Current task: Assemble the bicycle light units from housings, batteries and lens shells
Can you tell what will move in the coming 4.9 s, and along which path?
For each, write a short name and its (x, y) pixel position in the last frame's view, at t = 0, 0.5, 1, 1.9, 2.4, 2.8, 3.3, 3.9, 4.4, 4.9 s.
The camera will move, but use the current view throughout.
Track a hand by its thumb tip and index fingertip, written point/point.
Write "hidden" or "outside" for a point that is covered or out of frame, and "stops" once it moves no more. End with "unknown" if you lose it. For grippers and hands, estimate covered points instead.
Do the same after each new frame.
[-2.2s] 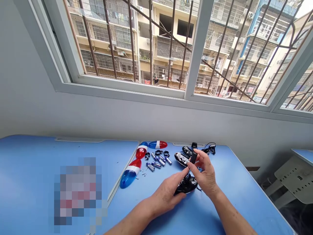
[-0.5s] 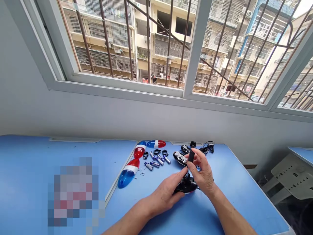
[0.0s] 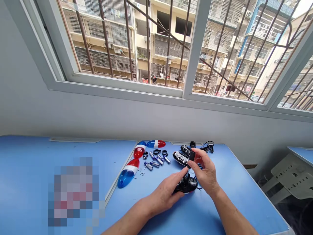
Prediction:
left hand: (180, 193)/(188, 168) (180, 194)/(189, 168) (180, 194)/(190, 168) (180, 194)/(190, 169) (181, 193)/(189, 169) (180, 193)/(189, 169) (186, 179)/(190, 169) (187, 180)/(190, 184) (185, 184)/(190, 180) (185, 201)/(191, 172)
right hand: (190, 161)/(191, 150) (191, 162)/(190, 152) (189, 160)/(191, 150) (189, 162)/(191, 149) (191, 162)/(191, 149) (190, 162)/(191, 153) (190, 165)/(190, 156) (190, 167)/(188, 159) (189, 167)/(191, 159) (190, 167)/(191, 159)

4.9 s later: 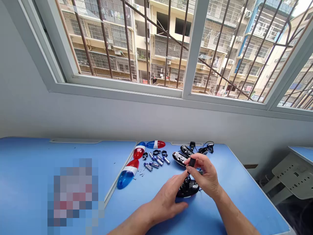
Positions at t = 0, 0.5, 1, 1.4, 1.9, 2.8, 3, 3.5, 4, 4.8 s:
black-handled screwdriver: (191, 165) (191, 165) (192, 165) (193, 164) (192, 163) (190, 166) (190, 166) (191, 163) (197, 157) (223, 159)
left hand: (184, 201)/(191, 172) (181, 199)/(189, 170) (182, 198)/(191, 170) (182, 198)/(190, 172) (182, 198)/(190, 172) (182, 198)/(193, 176) (183, 198)/(193, 177) (181, 196)/(189, 173) stops
right hand: (189, 168)/(190, 159) (188, 167)/(190, 159) (190, 167)/(191, 159) (190, 165)/(191, 157) (191, 164)/(190, 153) (191, 166)/(188, 156) (190, 166)/(188, 157) (191, 163)/(190, 154) (200, 152)/(203, 147) (221, 157)/(226, 157)

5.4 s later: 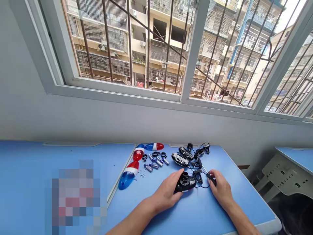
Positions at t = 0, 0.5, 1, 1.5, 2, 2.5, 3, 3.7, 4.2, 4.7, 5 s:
bicycle light unit with black housing and red-white-blue lens: (185, 183) (186, 183) (185, 184) (185, 184) (185, 184) (185, 184) (184, 185) (186, 198) (191, 201) (193, 203) (194, 205)
black ring mounting clamp: (185, 176) (185, 176) (185, 176) (185, 174) (185, 174) (186, 172) (189, 168) (190, 167) (192, 164) (176, 156) (169, 147)
left hand: (179, 194)/(185, 171) (180, 193)/(186, 171) (178, 194)/(187, 172) (177, 195)/(187, 169) (177, 195)/(186, 169) (179, 195)/(187, 173) (180, 196)/(187, 177) (180, 209)/(186, 196) (186, 215)/(187, 203) (190, 220)/(191, 203) (189, 222)/(190, 204)
right hand: (210, 178)/(209, 176) (209, 173)/(209, 168) (192, 170)/(190, 168) (186, 176)/(181, 172) (186, 175)/(183, 172) (188, 171)/(184, 170) (189, 165)/(189, 164) (191, 164)/(189, 163) (193, 163)/(191, 162) (178, 157)/(175, 159) (167, 146)/(167, 144)

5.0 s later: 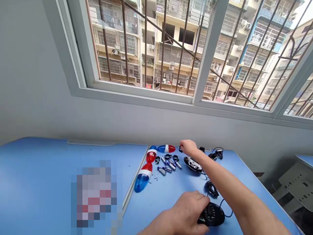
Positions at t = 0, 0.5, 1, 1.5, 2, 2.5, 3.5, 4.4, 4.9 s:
bicycle light unit with black housing and red-white-blue lens: (211, 214) (211, 216) (208, 220) (202, 219) (197, 186) (193, 184) (185, 170) (200, 194) (199, 195)
left hand: (207, 232)/(207, 213) outside/(207, 214) outside/(208, 216) (194, 229)/(208, 217) (192, 194)/(200, 180) (194, 176)/(195, 184) (185, 163)/(189, 174) (198, 204)/(204, 189) (195, 204)/(203, 189)
right hand: (179, 148)/(179, 146) (177, 153)/(178, 149) (192, 173)/(188, 177) (202, 186)/(196, 187) (207, 184)/(202, 189) (210, 181)/(204, 183) (217, 171)/(213, 172) (204, 174)/(207, 178) (206, 175)/(205, 174)

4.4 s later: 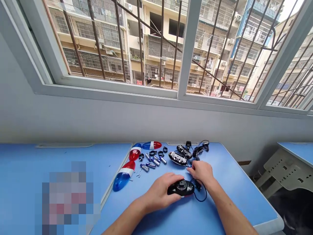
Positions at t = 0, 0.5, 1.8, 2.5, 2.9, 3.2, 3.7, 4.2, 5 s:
left hand: (178, 197)/(186, 182) (176, 198)/(185, 183) (177, 201)/(186, 187) (178, 204)/(186, 185) (180, 207)/(186, 187) (182, 207)/(186, 187) (183, 207)/(186, 188) (183, 206)/(186, 186) (184, 209)/(186, 190)
right hand: (189, 168)/(192, 171) (191, 169)/(191, 167) (193, 175)/(190, 176) (196, 177)/(192, 178) (195, 177)/(192, 179) (197, 178)/(191, 177) (188, 170)/(190, 173) (170, 151)/(170, 149) (161, 151)/(159, 154)

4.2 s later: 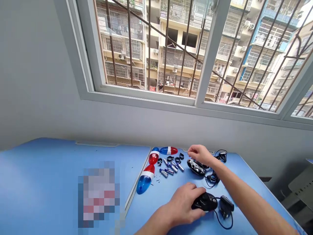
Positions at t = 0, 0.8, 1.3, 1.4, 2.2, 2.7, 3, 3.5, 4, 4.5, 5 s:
bicycle light unit with black housing and red-white-blue lens: (204, 202) (205, 204) (205, 203) (205, 203) (199, 191) (197, 191) (198, 190) (198, 191) (195, 190) stops
black-handled screwdriver: hidden hidden hidden hidden (229, 185) (233, 188) (242, 183) (232, 162) (219, 164) (218, 167) (217, 173)
left hand: (204, 218)/(206, 196) (206, 222)/(207, 200) (205, 221)/(205, 201) (205, 220)/(206, 200) (192, 201)/(200, 188) (193, 203)/(198, 180) (194, 202)/(199, 185) (193, 200)/(198, 186) (188, 199)/(195, 186) (189, 198)/(198, 184) (190, 198)/(198, 184)
right hand: (188, 157)/(188, 156) (178, 157)/(176, 159) (181, 155)/(178, 158) (184, 153)/(181, 156) (226, 184)/(226, 182) (235, 190)/(237, 194) (240, 183)/(240, 183) (234, 163)/(232, 162) (215, 164)/(215, 162) (215, 166)/(214, 164) (214, 172)/(213, 168)

